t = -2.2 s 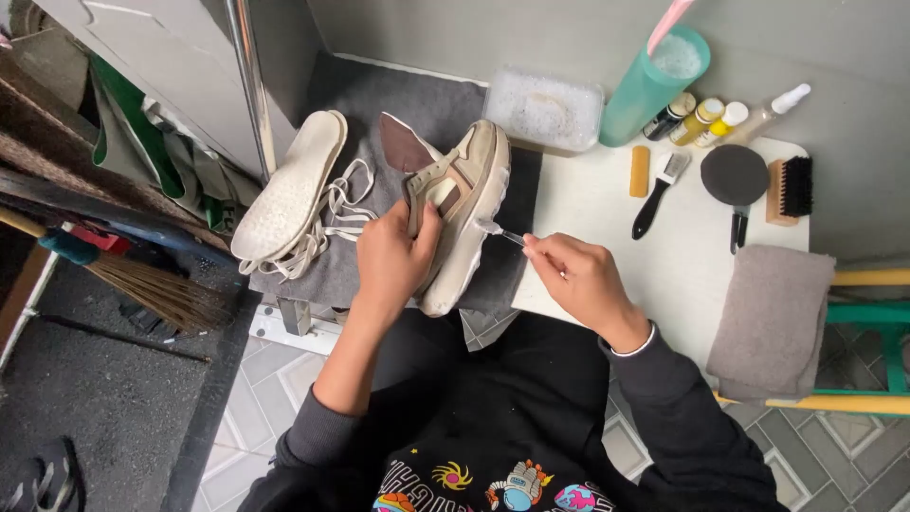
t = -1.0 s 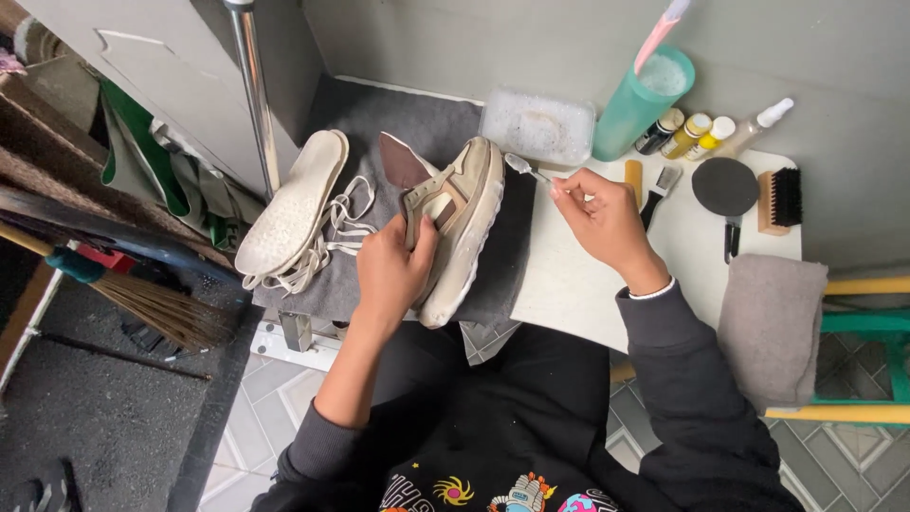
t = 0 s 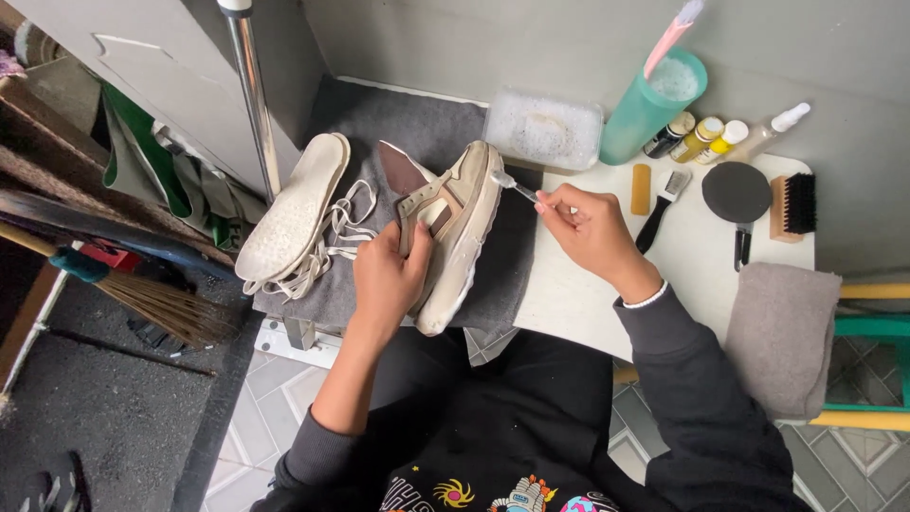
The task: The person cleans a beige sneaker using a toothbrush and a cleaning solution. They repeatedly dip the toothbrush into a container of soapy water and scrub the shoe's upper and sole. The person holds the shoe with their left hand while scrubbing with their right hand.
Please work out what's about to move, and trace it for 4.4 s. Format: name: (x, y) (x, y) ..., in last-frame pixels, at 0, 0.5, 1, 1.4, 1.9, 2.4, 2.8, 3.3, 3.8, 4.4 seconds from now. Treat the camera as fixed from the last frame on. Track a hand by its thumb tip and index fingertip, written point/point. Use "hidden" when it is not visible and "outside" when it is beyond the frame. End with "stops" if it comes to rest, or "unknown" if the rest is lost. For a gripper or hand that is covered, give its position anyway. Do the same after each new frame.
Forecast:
toothbrush with white bristles: (533, 198) (493, 290) (549, 192) (509, 222) (509, 240) (506, 263) (502, 273) (492, 289) (491, 303) (475, 327)
right hand: (544, 210)/(543, 213) (509, 299)/(509, 313) (557, 207)/(554, 209) (511, 236)/(506, 235) (510, 255)/(506, 254) (506, 278)/(502, 278) (504, 286)/(500, 289) (492, 304)/(489, 306) (491, 318)/(488, 319) (474, 345)/(470, 346)

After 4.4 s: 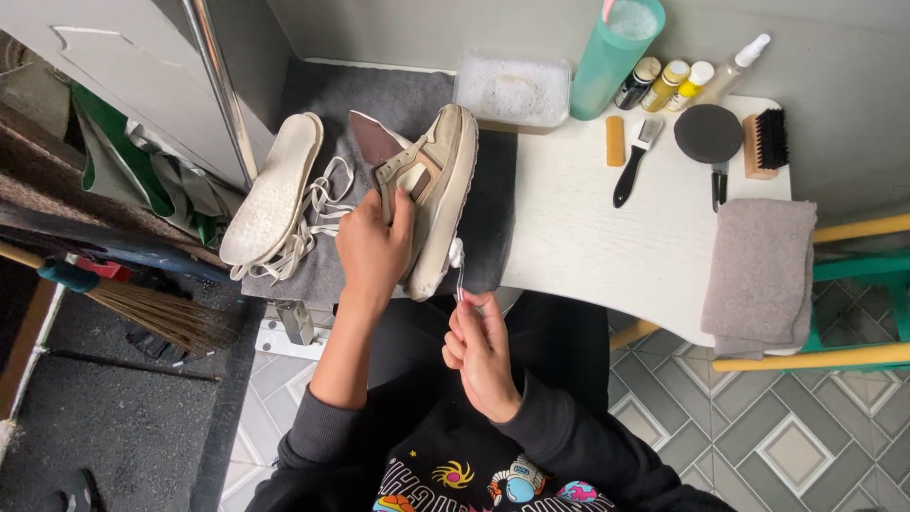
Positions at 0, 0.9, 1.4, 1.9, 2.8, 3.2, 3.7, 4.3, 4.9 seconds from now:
toothbrush with white bristles: (461, 287) (453, 310) (450, 319) (471, 296) (472, 278) (458, 289) (461, 296) (466, 301) (522, 197)
right hand: (462, 304)/(457, 306) (456, 328)/(446, 329) (454, 335)/(447, 341) (474, 305)/(471, 310) (474, 290)/(473, 300) (459, 299)/(458, 306) (463, 308)/(459, 311) (467, 313)/(468, 328) (535, 217)/(524, 214)

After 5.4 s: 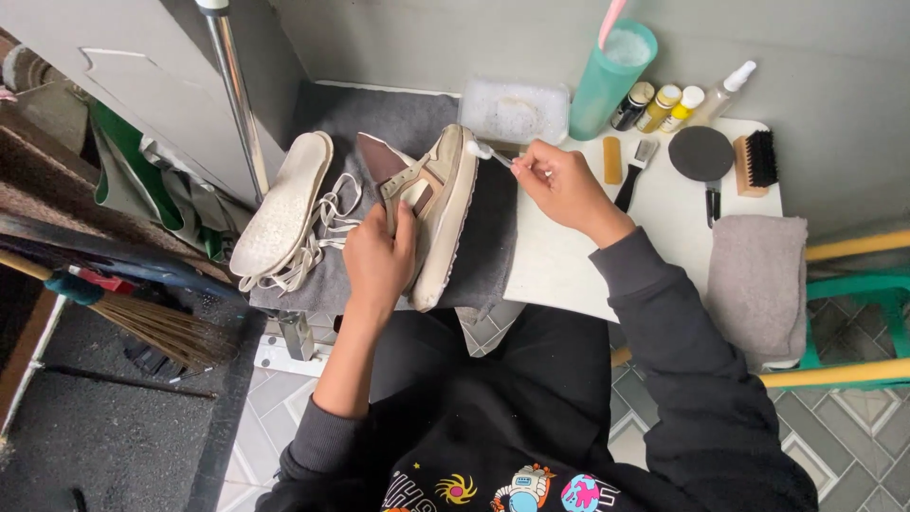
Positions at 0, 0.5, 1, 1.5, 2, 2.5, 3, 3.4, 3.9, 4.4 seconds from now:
toothbrush with white bristles: (508, 162) (490, 238) (517, 177) (506, 195) (479, 298) (492, 251) (473, 310) (480, 296) (508, 252) (492, 291)
left hand: (404, 208)/(394, 242) (403, 207)/(393, 243) (409, 207)/(399, 242) (412, 209)/(400, 241) (413, 207)/(402, 243) (412, 208)/(401, 243) (429, 208)/(413, 244) (426, 207)/(411, 242) (426, 209)/(409, 245) (418, 207)/(403, 243)
right hand: (516, 168)/(521, 172) (502, 245)/(516, 258) (530, 184)/(532, 192) (518, 204)/(525, 212) (494, 300)/(499, 313) (504, 260)/(510, 274) (482, 318)/(499, 338) (487, 306)/(501, 322) (517, 258)/(519, 272) (500, 297)/(499, 304)

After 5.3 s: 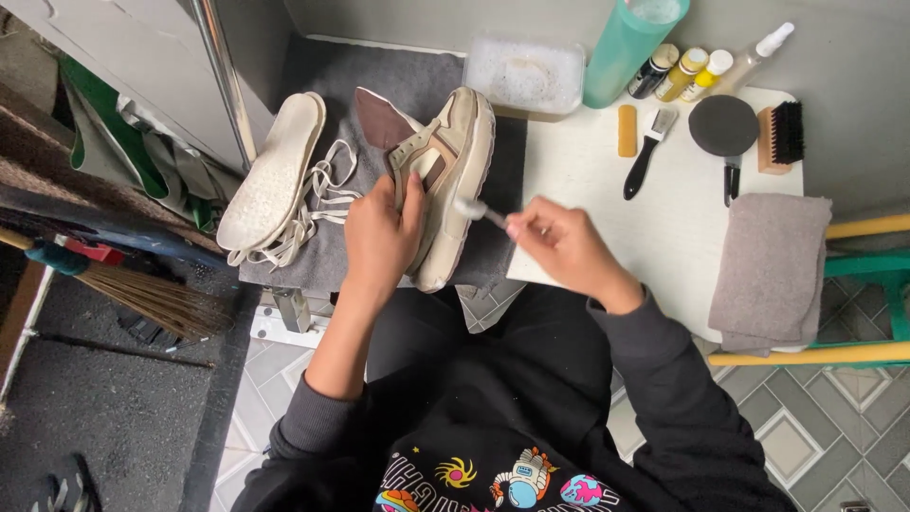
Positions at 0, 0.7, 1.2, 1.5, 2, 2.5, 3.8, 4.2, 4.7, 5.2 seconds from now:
beige sneaker: (446, 185) (449, 184) (449, 187) (448, 187) (447, 187) (446, 185) (438, 185) (437, 183) (436, 184) (428, 212)
toothbrush with white bristles: (502, 222) (522, 154) (477, 289) (502, 216) (483, 272) (548, 184) (540, 128) (553, 149) (541, 140) (556, 194)
right hand: (512, 226)/(513, 232) (538, 165)/(543, 173) (493, 295)/(496, 304) (511, 227)/(516, 235) (492, 284)/(496, 293) (563, 197)/(559, 196) (550, 140)/(546, 139) (555, 167)/(557, 158) (544, 169)/(543, 159) (568, 212)/(565, 202)

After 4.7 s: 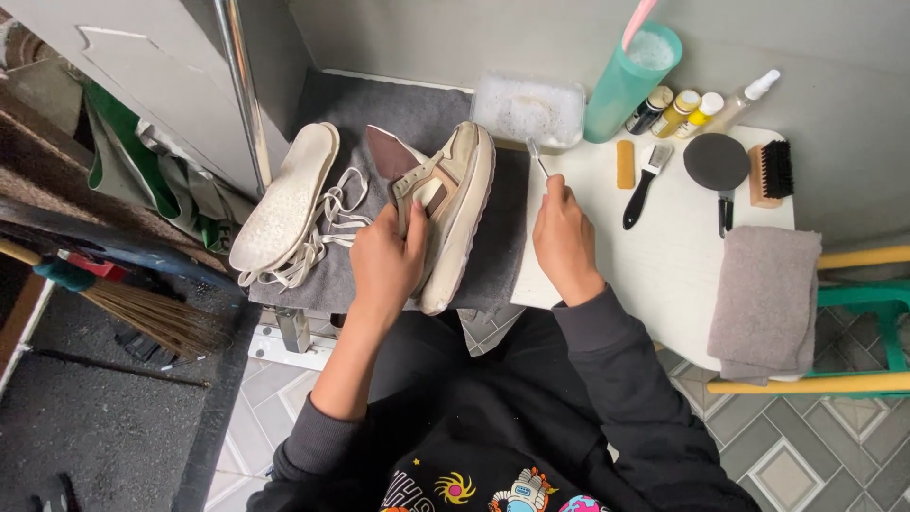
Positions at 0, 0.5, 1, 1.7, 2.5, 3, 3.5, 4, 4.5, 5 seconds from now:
beige sneaker: (446, 213) (437, 240) (450, 244) stops
toothbrush with white bristles: (546, 174) (561, 225) (513, 228) (513, 209) (512, 236) (522, 251) (502, 274) (499, 285) (501, 288) (490, 307)
left hand: (418, 207)/(403, 244) (413, 210)/(395, 242) (430, 231)/(414, 265) (432, 232)/(419, 265) (433, 242)/(417, 280) stops
right hand: (548, 201)/(548, 191) (572, 243)/(569, 233) (517, 245)/(510, 237) (517, 229)/(509, 224) (516, 257)/(507, 249) (522, 274)/(511, 267) (504, 294)/(493, 285) (499, 306)/(491, 296) (503, 307)/(494, 299) (490, 327)/(481, 318)

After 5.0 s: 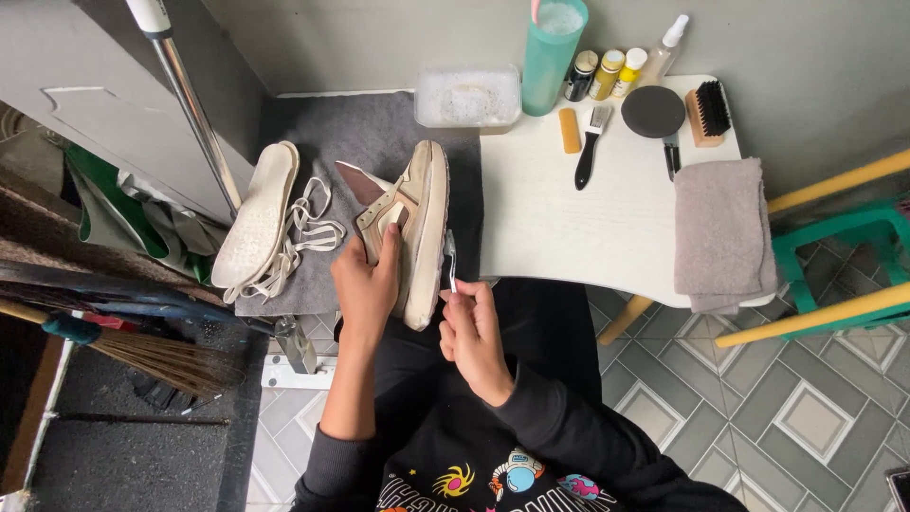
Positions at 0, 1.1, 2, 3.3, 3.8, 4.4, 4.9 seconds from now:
beige sneaker: (409, 232) (408, 228) (411, 231) (403, 209) (395, 219) stops
toothbrush with white bristles: (454, 280) (451, 303) (462, 318) (468, 322) (464, 312) (471, 300) (454, 295)
left hand: (387, 228)/(378, 267) (389, 227)/(369, 270) (389, 229)/(368, 274) (370, 223)/(383, 255) (354, 223)/(376, 259) (364, 240)/(373, 267) (365, 237)/(366, 273)
right hand: (456, 299)/(448, 292) (451, 327)/(445, 322) (464, 343)/(458, 336) (474, 344)/(467, 338) (475, 340)/(469, 334) (477, 320)/(472, 321) (464, 325)/(456, 320)

